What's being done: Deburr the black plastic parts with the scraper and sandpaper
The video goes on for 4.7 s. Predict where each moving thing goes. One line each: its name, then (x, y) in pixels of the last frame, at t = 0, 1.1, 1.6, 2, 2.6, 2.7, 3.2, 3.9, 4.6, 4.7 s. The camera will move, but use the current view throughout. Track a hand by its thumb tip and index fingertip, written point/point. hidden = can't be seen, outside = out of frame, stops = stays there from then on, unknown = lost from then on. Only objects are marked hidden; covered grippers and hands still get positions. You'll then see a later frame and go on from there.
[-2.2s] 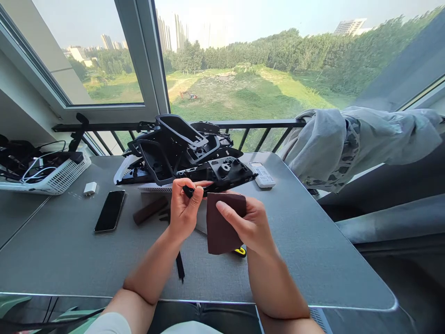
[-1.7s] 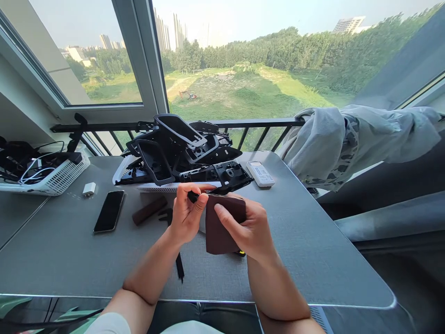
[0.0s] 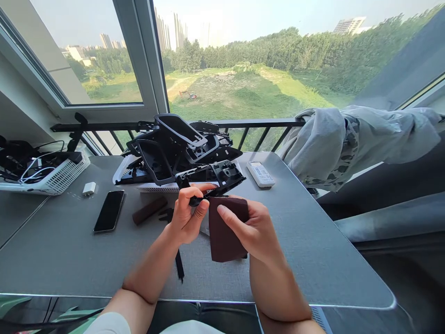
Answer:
brown folded sandpaper: (227, 228) (233, 221) (230, 224) (231, 225) (246, 220) (248, 217) (256, 219) (227, 226) (224, 227) (221, 227)
black plastic molded part: (212, 180) (216, 179) (213, 179) (214, 180) (208, 176) (208, 176) (202, 176) (183, 178) (175, 183) (177, 185)
left hand: (206, 205)/(203, 197) (209, 192)/(176, 165) (207, 199)/(192, 187) (208, 199)/(195, 186) (193, 186)/(182, 171) (193, 187)/(185, 174) (194, 190)/(181, 175) (205, 192)/(176, 168) (198, 200)/(193, 185) (201, 202)/(197, 187)
right hand: (219, 206)/(228, 222) (228, 200)/(229, 211) (222, 202)/(223, 212) (220, 205)/(229, 220) (245, 195)/(242, 201) (248, 194)/(245, 201) (254, 192)/(253, 199) (225, 200)/(220, 206) (215, 207)/(221, 221) (214, 208)/(222, 223)

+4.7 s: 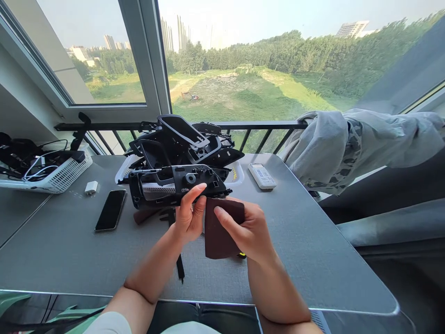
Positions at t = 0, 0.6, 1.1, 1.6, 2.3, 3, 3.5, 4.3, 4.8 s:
brown folded sandpaper: (223, 227) (238, 231) (235, 228) (225, 224) (235, 224) (236, 220) (236, 220) (229, 227) (239, 225)
black plastic molded part: (179, 185) (188, 180) (178, 178) (171, 181) (176, 178) (194, 178) (194, 179) (173, 173) (180, 173)
left hand: (203, 203)/(199, 187) (205, 193)/(191, 174) (212, 194)/(191, 186) (203, 196)/(195, 196) (202, 194)/(193, 192) (215, 194)/(203, 184) (218, 197)/(205, 198) (207, 195)/(209, 198) (205, 193)/(205, 197)
right hand: (216, 208)/(224, 224) (232, 204)/(228, 212) (229, 199)/(226, 203) (221, 204)/(231, 223) (227, 201)/(224, 209) (227, 193)/(228, 198) (229, 191)/(228, 199) (222, 206)/(230, 225) (228, 201)/(232, 211)

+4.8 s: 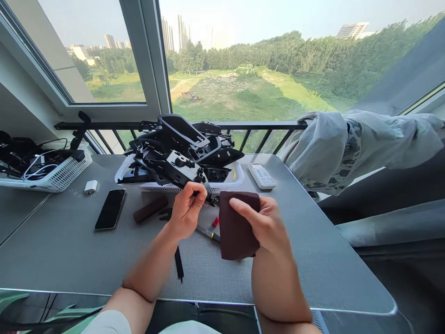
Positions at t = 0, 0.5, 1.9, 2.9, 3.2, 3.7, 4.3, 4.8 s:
brown folded sandpaper: (238, 225) (248, 216) (242, 211) (241, 211) (242, 211) (246, 209) (240, 215) (234, 218)
black plastic molded part: (179, 173) (207, 183) (210, 182) (209, 182) (210, 182) (214, 180) (217, 174) (211, 171)
left hand: (205, 193)/(204, 197) (215, 199)/(218, 194) (214, 205)/(193, 208) (212, 203)/(192, 203) (213, 204)/(194, 200) (204, 197)/(191, 198) (208, 195)/(211, 189) (209, 189)/(211, 186)
right hand: (227, 200)/(231, 211) (244, 187)/(248, 202) (239, 186)/(237, 188) (238, 185)/(234, 188) (241, 185)/(237, 187) (244, 184)/(241, 187) (241, 191)/(239, 194) (232, 194)/(228, 199)

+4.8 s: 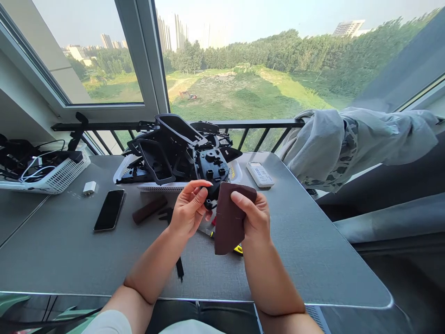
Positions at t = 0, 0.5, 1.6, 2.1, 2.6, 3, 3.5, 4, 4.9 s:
brown folded sandpaper: (232, 216) (231, 229) (237, 218) (224, 219) (229, 221) (228, 220) (235, 209) (233, 212) (236, 221)
black plastic molded part: (209, 170) (197, 169) (211, 176) (214, 171) (212, 167) (212, 168) (210, 186) (209, 177) (208, 177)
left hand: (207, 189)/(209, 185) (205, 188)/(204, 188) (208, 192)/(194, 188) (202, 185)/(189, 190) (208, 194)/(193, 194) (209, 192)/(192, 194) (191, 184)/(188, 179) (200, 189)/(196, 187) (207, 193)/(200, 186)
right hand: (230, 192)/(226, 197) (221, 201)/(219, 211) (234, 193)/(230, 197) (218, 201)/(222, 218) (222, 200)/(227, 219) (221, 201)/(227, 217) (235, 189)/(228, 188) (227, 193)/(225, 196) (225, 194)/(224, 203)

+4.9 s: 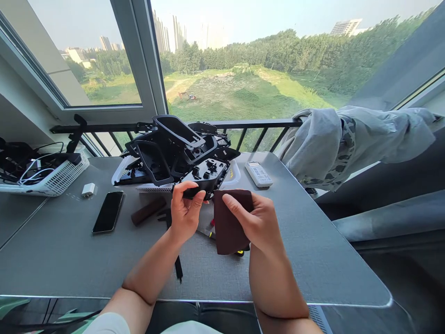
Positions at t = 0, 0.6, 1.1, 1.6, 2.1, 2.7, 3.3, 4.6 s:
brown folded sandpaper: (232, 221) (228, 225) (242, 215) (230, 222) (229, 227) (229, 231) (253, 216) (225, 227)
black plastic molded part: (204, 177) (210, 173) (219, 180) (212, 183) (206, 180) (209, 181) (202, 181) (178, 190)
left hand: (204, 194)/(197, 187) (200, 190)/(190, 185) (203, 190)/(193, 187) (200, 186)/(187, 191) (201, 195)/(189, 194) (200, 193)/(190, 194) (191, 192)/(173, 177) (221, 200)/(209, 192)
right hand: (221, 195)/(221, 203) (219, 196)/(218, 206) (239, 186)/(232, 191) (224, 195)/(224, 209) (218, 201)/(219, 211) (216, 205)/(222, 218) (254, 186)/(250, 189) (224, 200)/(220, 208)

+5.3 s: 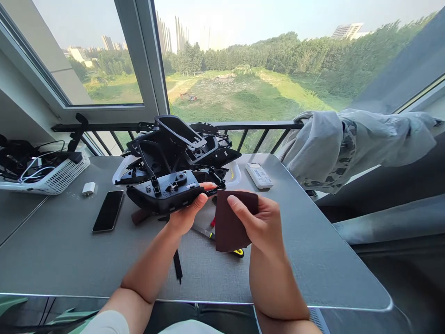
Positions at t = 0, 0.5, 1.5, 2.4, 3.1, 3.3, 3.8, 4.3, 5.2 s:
brown folded sandpaper: (234, 221) (231, 223) (237, 225) (229, 230) (243, 224) (237, 227) (236, 227) (245, 218) (236, 224)
black plastic molded part: (171, 192) (172, 194) (175, 195) (174, 198) (175, 192) (177, 191) (175, 192) (188, 190) (189, 174)
left hand: (204, 195)/(211, 187) (208, 198)/(217, 195) (211, 200)/(215, 192) (202, 203)/(220, 189) (210, 192)/(209, 196) (209, 191)/(211, 193) (213, 196)/(216, 198) (218, 206)/(214, 204) (202, 187)/(198, 183)
right hand: (228, 196)/(226, 207) (223, 200)/(223, 210) (228, 200)/(226, 208) (220, 205)/(222, 220) (235, 197)/(234, 207) (226, 203)/(231, 218) (226, 203)/(229, 217) (231, 186)/(227, 193) (233, 195)/(228, 197)

